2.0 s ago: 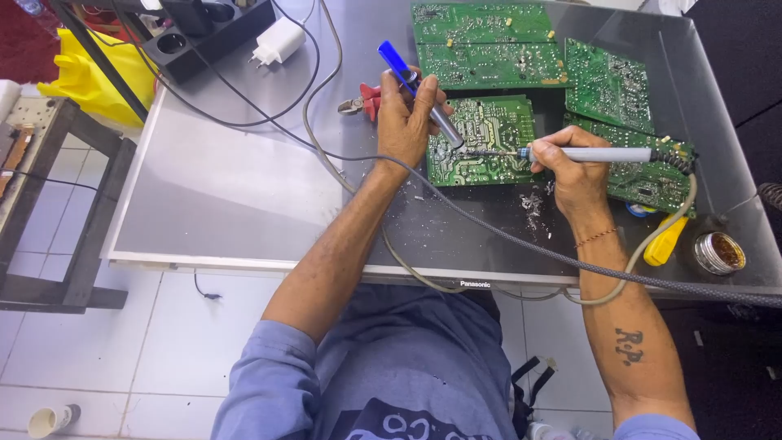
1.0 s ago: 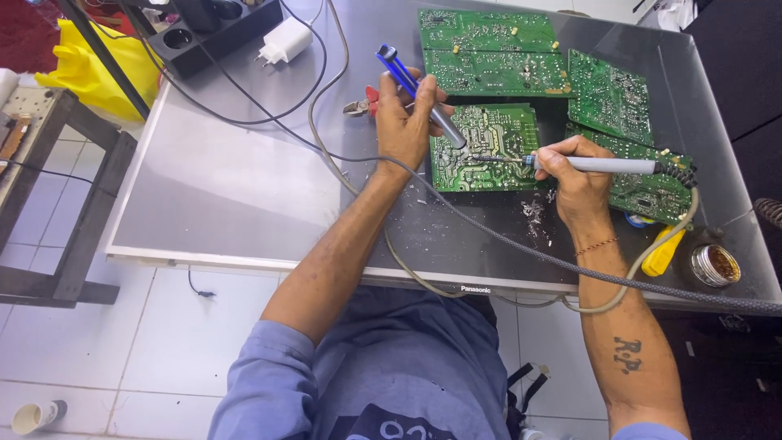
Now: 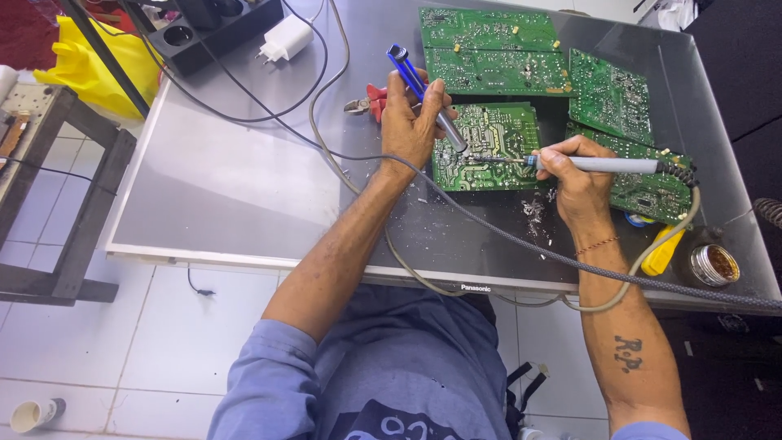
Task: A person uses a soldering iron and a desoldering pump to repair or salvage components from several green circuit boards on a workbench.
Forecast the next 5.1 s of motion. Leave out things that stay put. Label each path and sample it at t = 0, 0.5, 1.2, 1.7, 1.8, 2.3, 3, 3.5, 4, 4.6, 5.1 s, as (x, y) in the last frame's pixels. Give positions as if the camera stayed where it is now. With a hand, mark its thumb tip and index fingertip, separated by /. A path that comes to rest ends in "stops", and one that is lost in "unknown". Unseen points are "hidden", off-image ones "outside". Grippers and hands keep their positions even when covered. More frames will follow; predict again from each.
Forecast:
blue and silver desoldering pump: (429, 101) (400, 118) (414, 154) stops
left hand: (438, 83)/(428, 81) (422, 92)/(412, 97) (442, 149)/(434, 143) stops

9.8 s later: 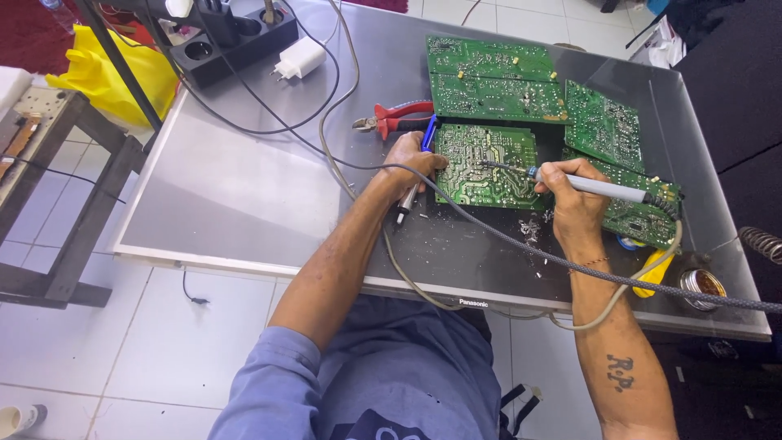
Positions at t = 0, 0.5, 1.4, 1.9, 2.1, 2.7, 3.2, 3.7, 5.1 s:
grey soldering iron: (588, 185) (591, 188) (592, 189) (594, 191) (594, 189) outside outside outside (583, 180)
green circuit board: (486, 166) (489, 169) (483, 184) (484, 185) (485, 184) (483, 182) (484, 182) (483, 176) (476, 180)
left hand: (443, 165)/(436, 157) (443, 165)/(438, 155) (449, 170)/(430, 165) (451, 169)/(431, 165) (450, 167)/(430, 164) (460, 164)/(432, 154) (459, 164)/(432, 157) (458, 158)/(426, 157) (442, 168)/(427, 163)
right hand: (542, 164)/(544, 168) (542, 167)/(547, 168) (545, 177)/(549, 175) (545, 177)/(548, 175) (544, 178)/(547, 176) outside (764, 297)/(770, 308) (770, 282)/(774, 279) (535, 166)/(536, 163)

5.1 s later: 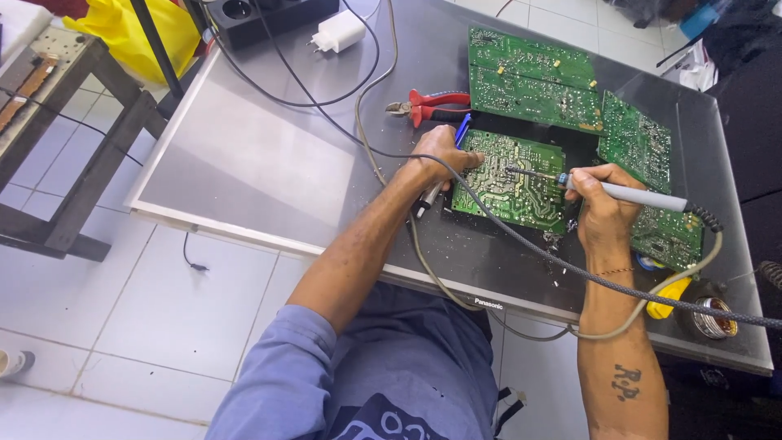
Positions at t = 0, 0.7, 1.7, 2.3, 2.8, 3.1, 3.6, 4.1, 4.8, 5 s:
grey soldering iron: (623, 193) (611, 193) stops
right hand: (575, 173)/(576, 170) (562, 171)/(566, 169) stops

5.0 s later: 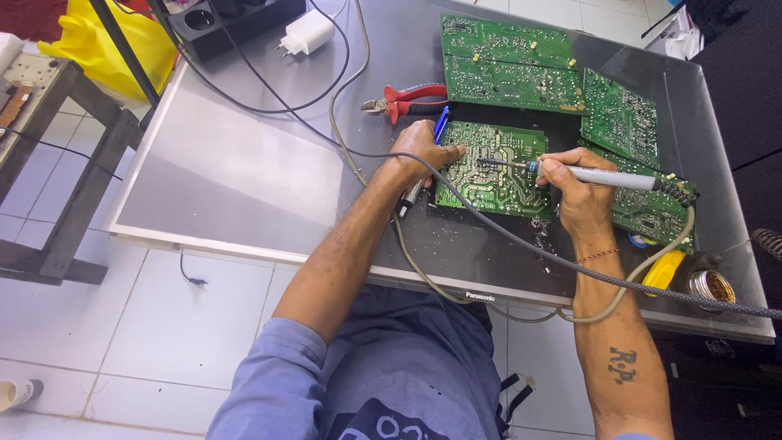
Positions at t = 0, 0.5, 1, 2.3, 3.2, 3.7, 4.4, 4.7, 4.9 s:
blue and silver desoldering pump: (424, 161) (425, 162) (425, 161) (425, 161) (424, 161) (424, 162) (424, 162) (412, 140) (453, 105)
left hand: (467, 156)/(443, 150) (461, 154)/(441, 149) (462, 154)/(441, 149) (461, 154)/(440, 149) (457, 157)/(439, 152) (457, 157)/(439, 152) (458, 156)/(440, 152) (451, 111)/(426, 111) (468, 72)/(475, 75)

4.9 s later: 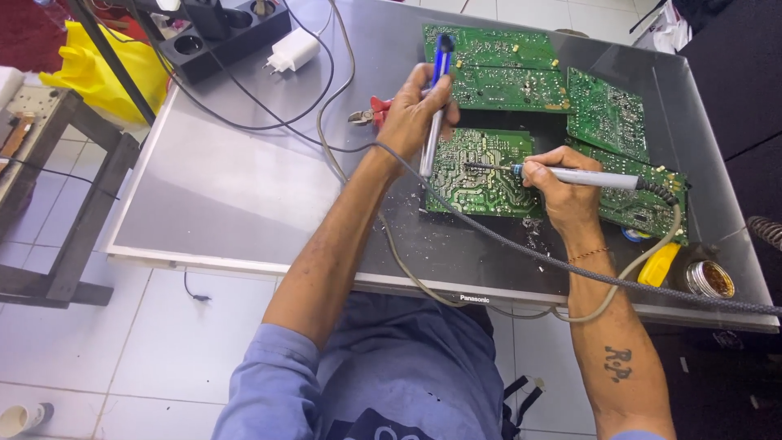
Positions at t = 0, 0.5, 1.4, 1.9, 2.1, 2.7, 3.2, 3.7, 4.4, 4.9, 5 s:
blue and silver desoldering pump: (435, 112) (428, 93) (417, 107) (417, 109) stops
left hand: (446, 80)/(454, 82) (426, 49)/(447, 86) (428, 90)/(418, 89) (428, 93)/(416, 91) (427, 93)/(416, 91) (427, 94)/(416, 94) (430, 96)/(418, 96) (430, 97)/(419, 98) (421, 95)/(413, 96) (422, 95)/(412, 92) (429, 99)/(419, 97)

